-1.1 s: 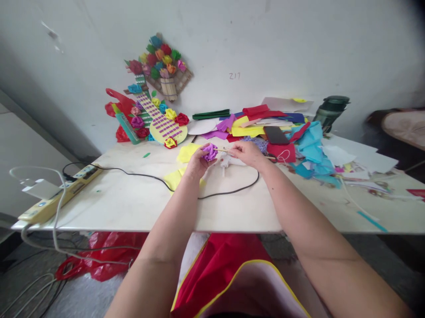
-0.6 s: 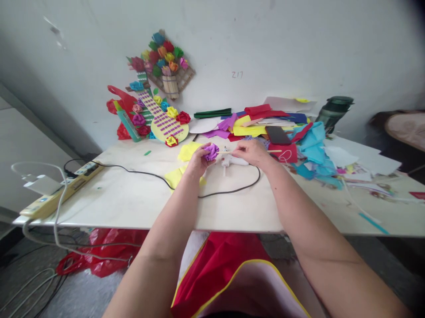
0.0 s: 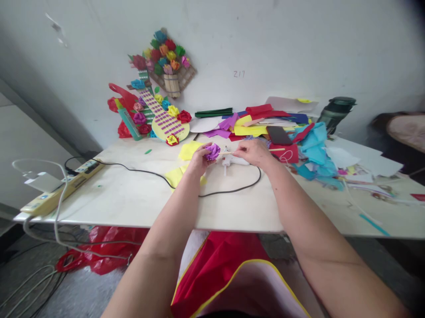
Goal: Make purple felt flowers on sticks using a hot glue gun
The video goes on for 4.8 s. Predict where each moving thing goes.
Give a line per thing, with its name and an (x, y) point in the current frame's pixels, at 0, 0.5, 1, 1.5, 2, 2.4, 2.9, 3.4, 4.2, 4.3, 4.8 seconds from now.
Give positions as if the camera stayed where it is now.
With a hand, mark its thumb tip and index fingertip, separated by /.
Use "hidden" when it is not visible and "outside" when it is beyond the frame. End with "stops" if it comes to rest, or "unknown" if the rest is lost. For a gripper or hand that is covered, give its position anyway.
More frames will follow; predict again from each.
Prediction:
left hand: (211, 151)/(211, 143) (213, 151)/(212, 144) (214, 152)/(214, 145) (215, 154)/(215, 147) (215, 153)/(216, 147) (216, 154)/(216, 148) (216, 154)/(217, 149) (216, 156)/(219, 150) stops
right hand: (233, 152)/(238, 156) (234, 151)/(238, 154) (233, 153)/(237, 155) (233, 154)/(235, 155) (230, 155)/(230, 156) (229, 158)/(229, 158) (227, 158)/(229, 160) (225, 158)/(228, 160) (228, 159)/(229, 160) (228, 159)/(228, 160) (225, 159)/(218, 157)

